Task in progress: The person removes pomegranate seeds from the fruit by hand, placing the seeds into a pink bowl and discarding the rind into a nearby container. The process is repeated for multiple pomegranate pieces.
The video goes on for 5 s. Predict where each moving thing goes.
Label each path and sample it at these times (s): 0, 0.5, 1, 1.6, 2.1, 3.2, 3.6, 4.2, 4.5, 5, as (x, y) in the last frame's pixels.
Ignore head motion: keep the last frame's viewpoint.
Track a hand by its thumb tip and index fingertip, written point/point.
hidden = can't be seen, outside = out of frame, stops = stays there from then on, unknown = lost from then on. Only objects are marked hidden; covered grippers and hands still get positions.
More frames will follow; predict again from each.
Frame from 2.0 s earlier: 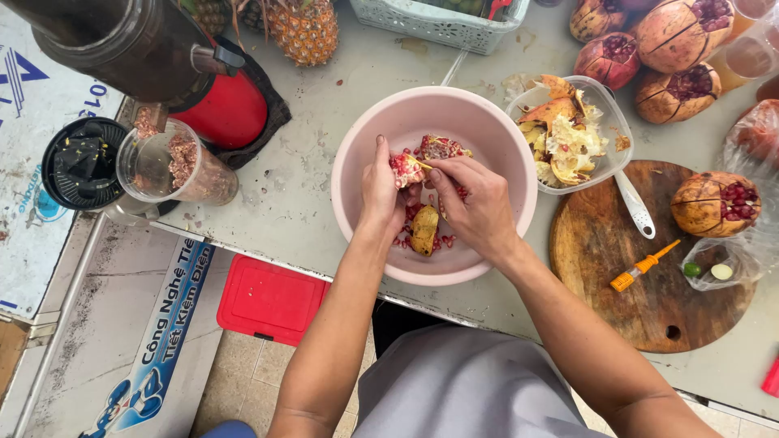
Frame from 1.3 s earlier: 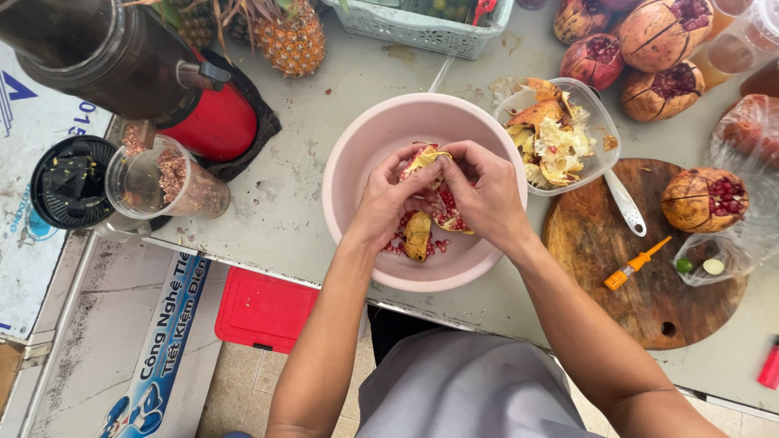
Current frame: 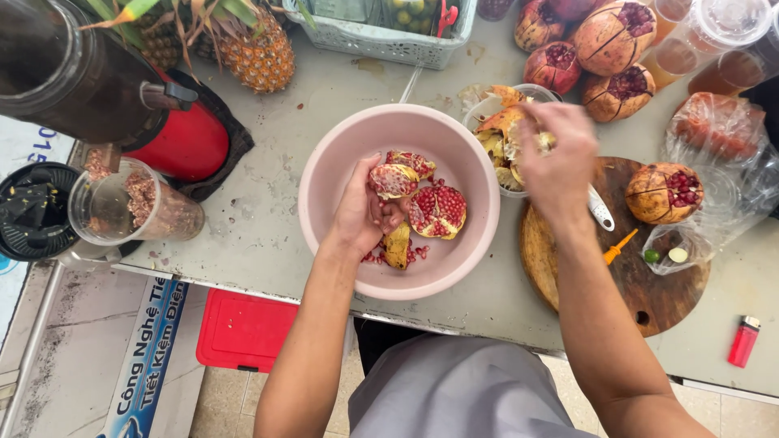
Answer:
pomegranate segment: (392, 181) (381, 187) (395, 197) (407, 200) (394, 181) (398, 167) (386, 162) (390, 166) (395, 183) (399, 195)
white membrane scrap: hidden hidden hidden hidden hidden hidden (408, 186) (438, 180) (430, 174) (425, 169)
left hand: (376, 155)/(404, 180) (363, 145)/(386, 170) (389, 154)/(405, 188) (392, 156)/(406, 181) (377, 159)/(392, 158) (383, 155)/(395, 149) (354, 152)/(379, 161) (371, 156)/(383, 153) (383, 162)/(395, 161) (416, 181)/(423, 178)
right hand: (521, 120)/(521, 100) (399, 185)/(395, 174) (468, 142)/(470, 137) (410, 185)/(412, 177) (410, 182)/(410, 165) (412, 187)/(413, 175) (428, 192)/(425, 182) (453, 181)/(442, 164) (442, 181)/(438, 163) (428, 175)/(424, 149)

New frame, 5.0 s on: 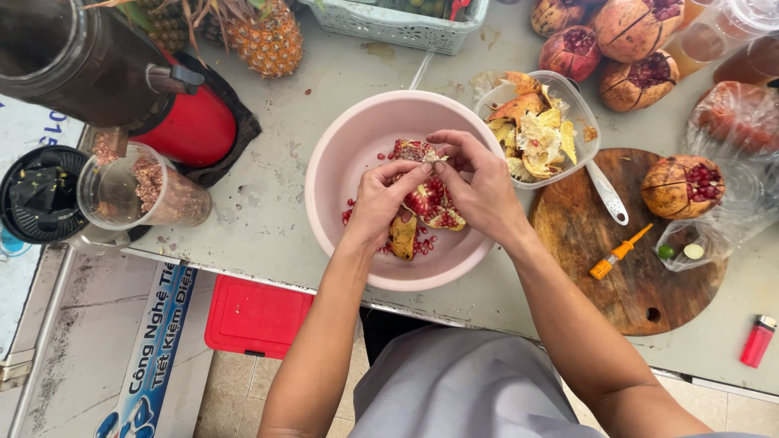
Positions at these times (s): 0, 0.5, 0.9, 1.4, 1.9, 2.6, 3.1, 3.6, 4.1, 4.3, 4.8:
pomegranate segment: (407, 184) (409, 184) (407, 181) (404, 165) (408, 159) (410, 157) (412, 158) (409, 158) (414, 158) stops
left hand: (425, 170)/(432, 168) (421, 170)/(428, 162) (397, 150)/(419, 154) (405, 166)/(401, 148) (405, 161)/(407, 141) (417, 168)/(408, 139) (417, 167)/(405, 128) (413, 161)/(401, 126) (418, 165)/(405, 137) (419, 168)/(411, 136) (425, 171)/(415, 129)
right hand: (437, 164)/(433, 138) (442, 165)/(439, 142) (521, 126)/(522, 108) (423, 166)/(425, 156) (437, 152)/(428, 151) (431, 158)/(430, 148) (436, 151)/(431, 155) (435, 152)/(425, 157) (441, 146)/(430, 153) (439, 149)/(431, 151) (429, 156)/(433, 153)

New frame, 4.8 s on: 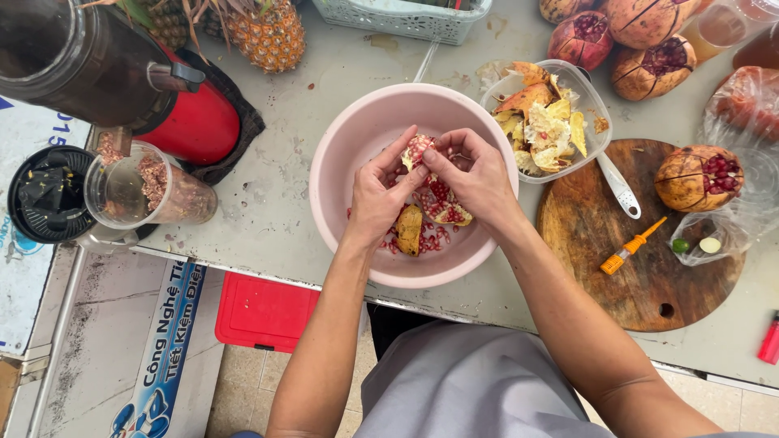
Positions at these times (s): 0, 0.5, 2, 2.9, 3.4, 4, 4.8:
pomegranate segment: (417, 152) (414, 154) (425, 154) (417, 155) (394, 169) (392, 205) (409, 162)
left hand: (427, 168)/(416, 125) (407, 157)/(406, 132) (417, 166)/(420, 133) (414, 164)/(413, 121) (402, 188)/(387, 133) (384, 202)/(383, 171) (402, 161)/(400, 126)
right hand: (431, 153)/(435, 150) (438, 149)/(434, 149) (442, 145)/(437, 145) (529, 114)/(533, 102) (408, 166)/(412, 159) (409, 188)/(405, 190) (429, 153)/(424, 153)

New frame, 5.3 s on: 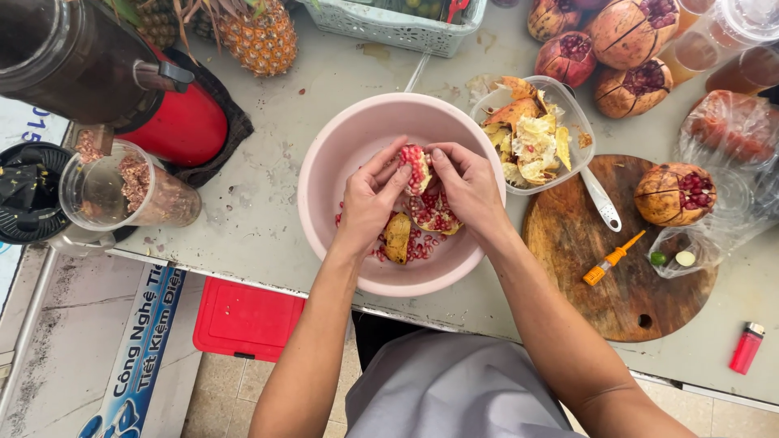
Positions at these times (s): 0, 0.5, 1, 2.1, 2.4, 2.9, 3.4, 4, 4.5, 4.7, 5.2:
pomegranate segment: (414, 168) (404, 171) (398, 164) (405, 163) (405, 160) (407, 159) (409, 175) (412, 176) (415, 172) (416, 171) (408, 170)
left hand: (407, 169)/(406, 137) (413, 176)/(413, 156) (405, 173)/(393, 144) (400, 174)/(394, 137) (402, 174)/(393, 141) (404, 173)/(394, 139) (402, 171)/(403, 150) (406, 173)/(410, 152) (411, 179)/(410, 150) (406, 180)/(408, 149) (401, 168)/(406, 157)
right hand: (433, 154)/(422, 152) (422, 161)/(420, 149) (420, 168)/(416, 150) (438, 152)/(422, 145) (423, 166)/(424, 151) (430, 158)/(423, 148) (417, 169)/(413, 148) (435, 150)/(429, 138) (425, 163)/(420, 151) (434, 156)/(422, 150) (424, 168)/(414, 161)

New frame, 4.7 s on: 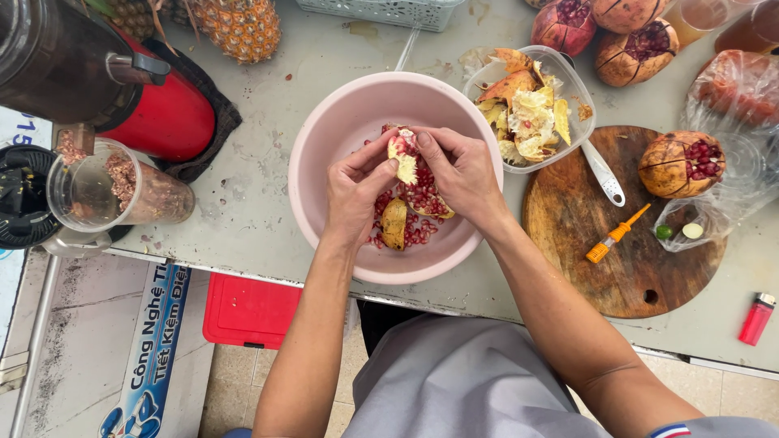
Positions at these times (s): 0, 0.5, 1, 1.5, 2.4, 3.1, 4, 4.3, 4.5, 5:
pomegranate segment: (403, 155) (396, 153) (391, 154) (393, 154) (397, 152) (391, 153) (382, 178) stops
left hand: (394, 164)/(395, 132) (387, 152)/(393, 140) (378, 154)/(381, 142) (388, 153)/(393, 145) (393, 155)/(395, 150) (391, 159)/(394, 140) (384, 146)/(397, 148) (387, 149)/(399, 150) (381, 147)/(397, 149) (364, 142)/(382, 131)
right hand: (420, 138)/(409, 132) (411, 151)/(401, 145) (409, 149)/(399, 137) (408, 151)/(402, 151) (407, 158)/(401, 153) (415, 150)/(407, 148) (407, 159)/(404, 160) (410, 159)/(407, 165) (413, 156)/(410, 162) (505, 104)/(513, 92)

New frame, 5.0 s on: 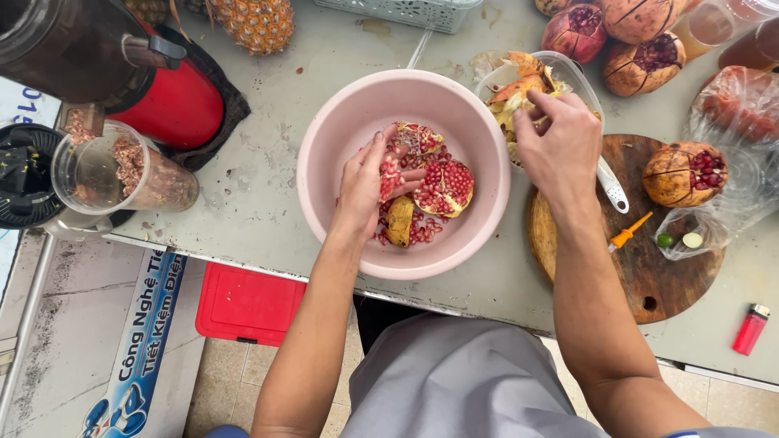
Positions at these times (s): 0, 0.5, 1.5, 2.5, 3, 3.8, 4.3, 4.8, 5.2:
pomegranate segment: (389, 174) (400, 164) (412, 148) (401, 147) (408, 149) (411, 155) (406, 153) (407, 147) (402, 143)
left hand: (377, 136)/(394, 126) (392, 164)/(395, 106) (400, 152)/(407, 138) (387, 145)/(397, 132) (400, 151)/(402, 139) (400, 149)/(407, 139) (396, 142)/(401, 137) (417, 156)/(406, 112) (400, 146)/(391, 107)
right hand: (521, 104)/(529, 92) (416, 161)/(413, 141) (430, 140)/(422, 130) (424, 146)/(428, 141) (507, 104)/(508, 80) (433, 140)/(423, 136) (421, 149)/(416, 138) (429, 135)/(425, 140) (428, 139)/(420, 144)

